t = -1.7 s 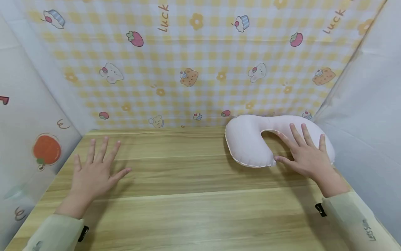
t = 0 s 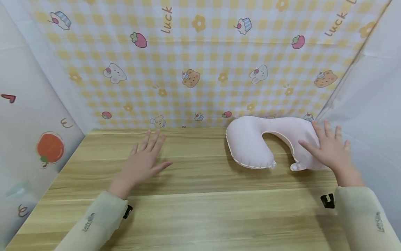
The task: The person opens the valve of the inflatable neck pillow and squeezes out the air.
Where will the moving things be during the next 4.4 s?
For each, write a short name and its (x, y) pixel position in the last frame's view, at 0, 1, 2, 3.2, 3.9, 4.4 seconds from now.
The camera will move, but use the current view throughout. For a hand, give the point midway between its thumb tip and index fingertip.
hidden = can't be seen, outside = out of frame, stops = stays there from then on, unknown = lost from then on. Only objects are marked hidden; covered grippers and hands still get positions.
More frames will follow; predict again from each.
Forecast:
pale pink inflatable neck pillow: (274, 125) (274, 125) (275, 126) (269, 127) (261, 128) (256, 129)
left hand: (166, 148) (212, 137) (235, 138) (234, 139) (226, 142) (219, 145)
right hand: (307, 130) (309, 121) (309, 121) (302, 125) (294, 127) (286, 129)

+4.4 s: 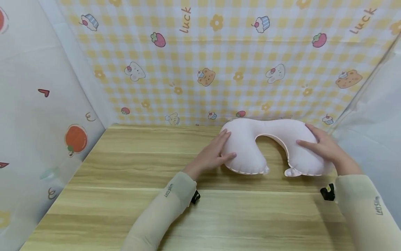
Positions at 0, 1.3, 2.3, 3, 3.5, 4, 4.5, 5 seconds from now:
pale pink inflatable neck pillow: (270, 129) (253, 134) (237, 139) (230, 143) (226, 146) stops
left hand: (232, 143) (210, 153) (193, 164) (183, 168) (176, 172) (173, 174) (174, 173) (172, 166)
right hand: (303, 131) (293, 146) (281, 154) (276, 159) (272, 163) (269, 166) (270, 165) (272, 162)

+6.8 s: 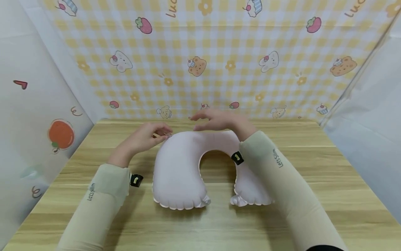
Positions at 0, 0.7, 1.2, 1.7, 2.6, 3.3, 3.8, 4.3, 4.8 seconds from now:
pale pink inflatable neck pillow: (214, 141) (212, 145) (212, 146) (212, 147) stops
right hand: (189, 125) (180, 138) (179, 139) unknown

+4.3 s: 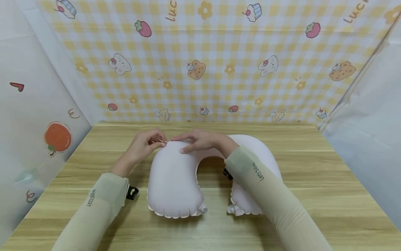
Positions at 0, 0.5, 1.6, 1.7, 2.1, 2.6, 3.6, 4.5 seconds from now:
pale pink inflatable neck pillow: (209, 152) (209, 153) (208, 153) (208, 153) (209, 155) (211, 156) (216, 155) (218, 152)
left hand: (162, 143) (162, 145) (164, 146) (164, 148) (166, 150) (171, 149) (167, 151) (177, 163)

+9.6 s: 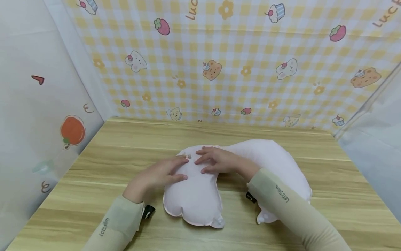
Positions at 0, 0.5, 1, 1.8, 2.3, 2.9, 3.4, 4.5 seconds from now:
left hand: (185, 169) (185, 170) (184, 172) (184, 173) (182, 175) (178, 176) (173, 179) (173, 179)

